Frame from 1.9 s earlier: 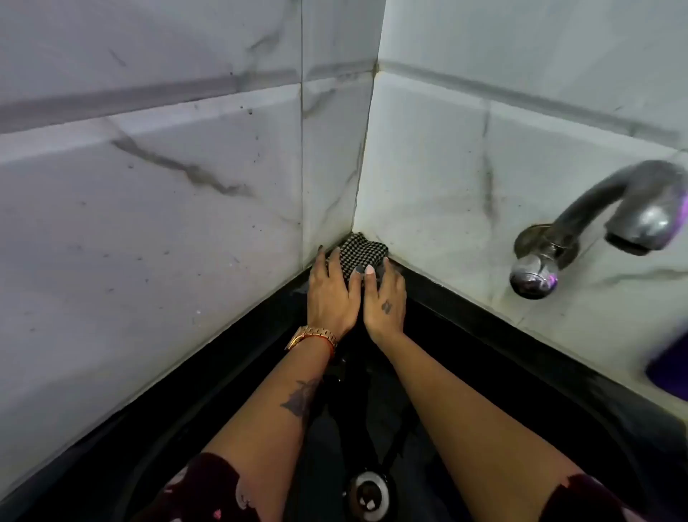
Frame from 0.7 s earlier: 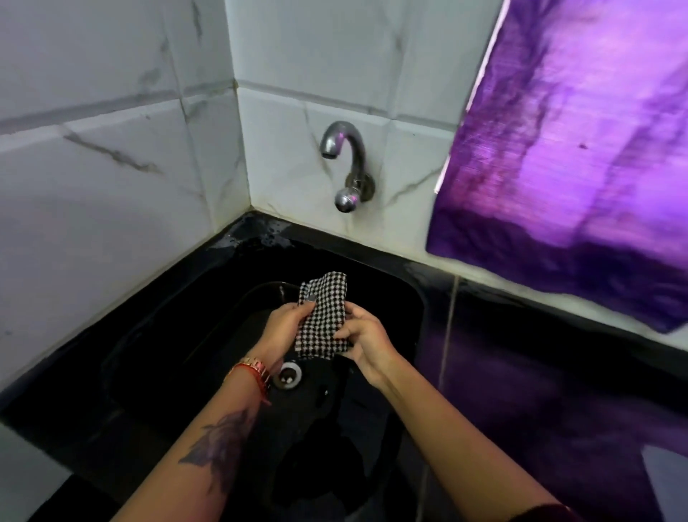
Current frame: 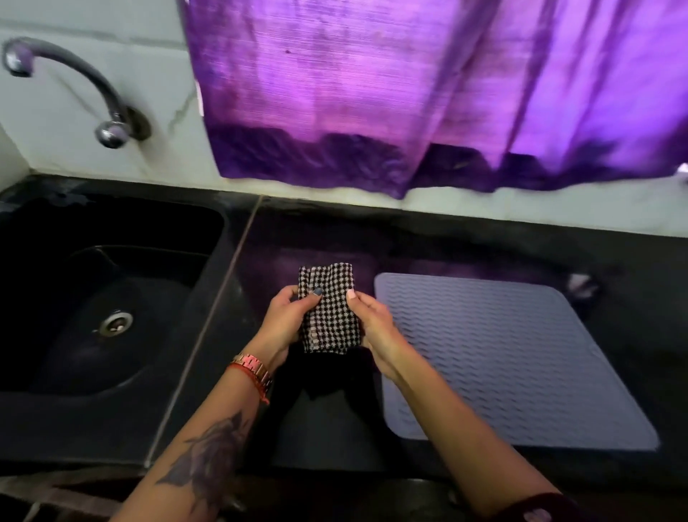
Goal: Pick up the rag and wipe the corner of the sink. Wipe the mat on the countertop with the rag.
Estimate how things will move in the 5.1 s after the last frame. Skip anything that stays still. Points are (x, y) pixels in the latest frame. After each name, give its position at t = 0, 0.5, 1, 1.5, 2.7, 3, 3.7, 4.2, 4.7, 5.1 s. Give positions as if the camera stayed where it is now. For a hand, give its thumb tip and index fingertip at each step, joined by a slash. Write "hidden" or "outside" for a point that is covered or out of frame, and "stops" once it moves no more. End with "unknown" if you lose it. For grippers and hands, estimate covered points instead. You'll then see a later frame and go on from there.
black and white checkered rag: (329, 308) (452, 344) (507, 363) (591, 332) (572, 323) (564, 313) (560, 313) (571, 322) (573, 313) (555, 305)
left hand: (318, 294)/(318, 289) (446, 330)/(444, 321) (476, 342)/(487, 335) (373, 328)/(348, 310) (383, 327)/(348, 306) stops
right hand: (345, 295)/(334, 296) (443, 345)/(451, 323) (497, 361)/(508, 346) (588, 327)/(590, 313) (569, 321)/(577, 317) (558, 325)/(574, 322) (560, 309)/(562, 306) (548, 312)/(576, 317) (573, 305)/(583, 306) (555, 301)/(562, 293)

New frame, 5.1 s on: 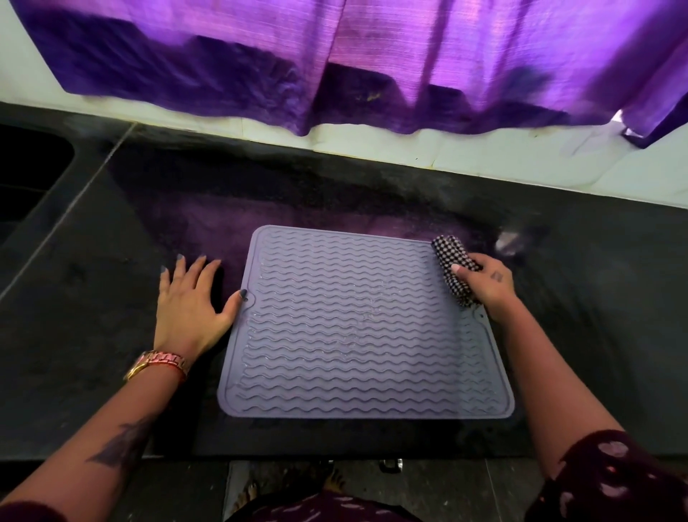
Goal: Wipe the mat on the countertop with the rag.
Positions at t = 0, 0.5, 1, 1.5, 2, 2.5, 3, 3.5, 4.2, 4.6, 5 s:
black and white checkered rag: (456, 268) (444, 252) (414, 245) (381, 248) (353, 250) (314, 243) (299, 240) (293, 219) (281, 254) (274, 240) (281, 247)
right hand: (454, 264)/(467, 255) (446, 256)/(456, 240) (413, 249)/(425, 234) (386, 252)/(396, 234) (357, 252)/(366, 232) (317, 248)/(327, 223) (301, 250)/(305, 219) (303, 237)/(298, 206) (299, 259)/(266, 238) (299, 254)/(262, 231) (299, 254)/(265, 228)

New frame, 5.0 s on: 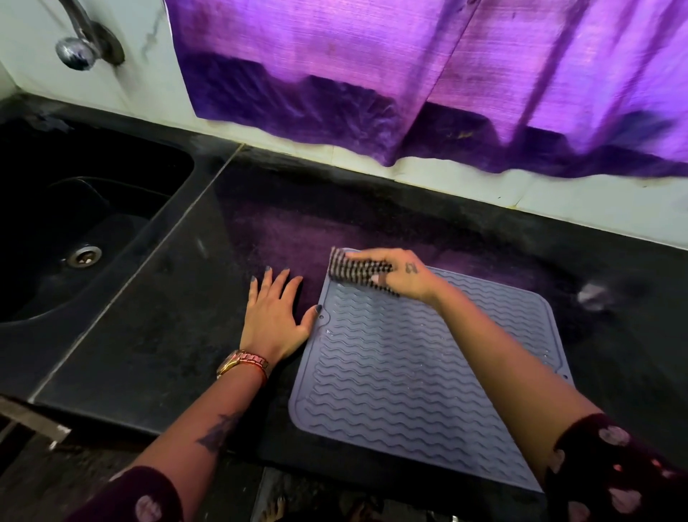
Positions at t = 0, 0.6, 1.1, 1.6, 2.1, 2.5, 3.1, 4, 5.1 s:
black and white checkered rag: (360, 271) (339, 296) (357, 265) (351, 284) (345, 263) (335, 303) (336, 286) (333, 308) (350, 317)
left hand: (317, 304)/(298, 273) (316, 305)/(300, 273) (316, 304)/(299, 273) (316, 304)/(300, 273) (317, 304)/(300, 273) (303, 303)/(298, 272) (300, 304)/(298, 271) stops
right hand: (376, 281)/(348, 251) (353, 311)/(325, 291) (345, 287)/(365, 252) (356, 295)/(348, 269) (347, 275)/(352, 249) (339, 313)/(331, 290) (332, 303)/(341, 270) (329, 313)/(322, 297) (338, 311)/(335, 287)

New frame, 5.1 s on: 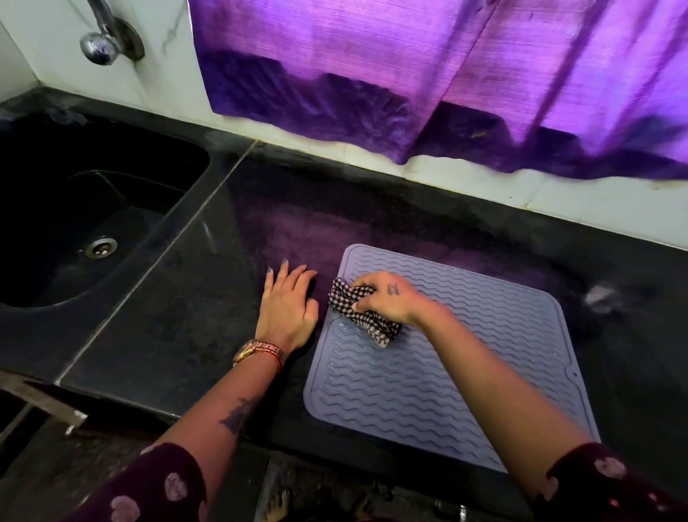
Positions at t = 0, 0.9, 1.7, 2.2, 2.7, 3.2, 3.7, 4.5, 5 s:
black and white checkered rag: (362, 311) (393, 275) (364, 297) (360, 299) (349, 332) (337, 361) (339, 337) (323, 359) (343, 403)
left hand: (311, 298)/(313, 269) (312, 300)/(312, 270) (314, 299)/(313, 269) (327, 295)/(312, 266) (327, 292)/(305, 264) (323, 288)/(305, 265) stops
right hand: (351, 304)/(348, 282) (403, 273)/(386, 263) (370, 311)/(371, 278) (376, 310)/(359, 281) (366, 331)/(346, 306) (349, 371)/(323, 349) (352, 350)/(331, 318) (332, 367)/(312, 340) (358, 402)/(331, 386)

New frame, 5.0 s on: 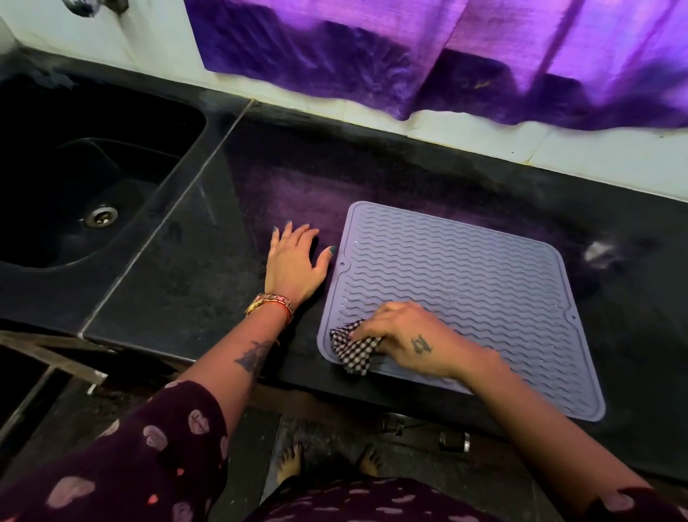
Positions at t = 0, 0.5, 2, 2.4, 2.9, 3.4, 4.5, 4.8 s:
black and white checkered rag: (356, 346) (335, 320) (341, 307) (351, 354) (337, 336) (337, 333) (399, 332) (385, 322)
right hand: (370, 344)/(343, 331) (342, 317)/(331, 307) (340, 323)/(335, 282) (356, 367)/(334, 332) (347, 339)/(325, 312) (344, 338)/(326, 312) (385, 315)/(381, 304) (379, 332)/(381, 299)

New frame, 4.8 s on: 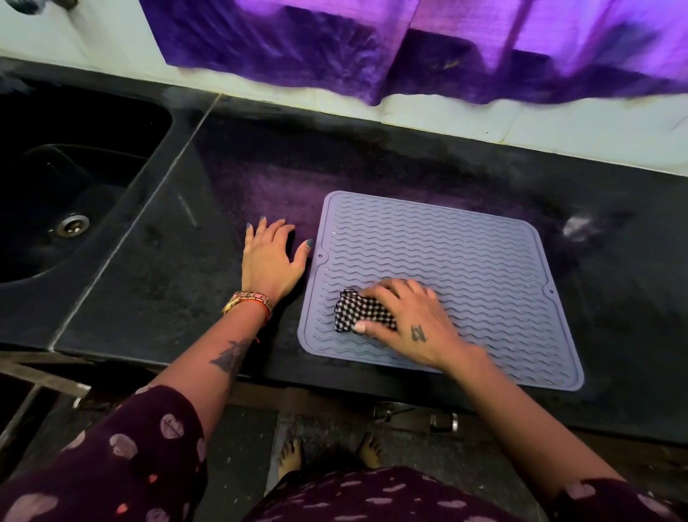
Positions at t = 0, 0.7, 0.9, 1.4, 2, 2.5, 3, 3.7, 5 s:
black and white checkered rag: (363, 311) (325, 335) (364, 342) (350, 325) (378, 295) (373, 272) (375, 247) (380, 207) (420, 247)
left hand: (307, 239)/(290, 224) (307, 242)/(290, 227) (307, 241)/(290, 226) (325, 244)/(301, 221) (331, 228)/(317, 206) (331, 229)/(319, 206) stops
right hand: (357, 321)/(359, 288) (346, 342)/(323, 317) (379, 345)/(354, 320) (365, 330)/(349, 302) (404, 309)/(381, 282) (396, 289)/(372, 255) (396, 252)/(370, 232) (405, 217)/(377, 192) (445, 264)/(418, 232)

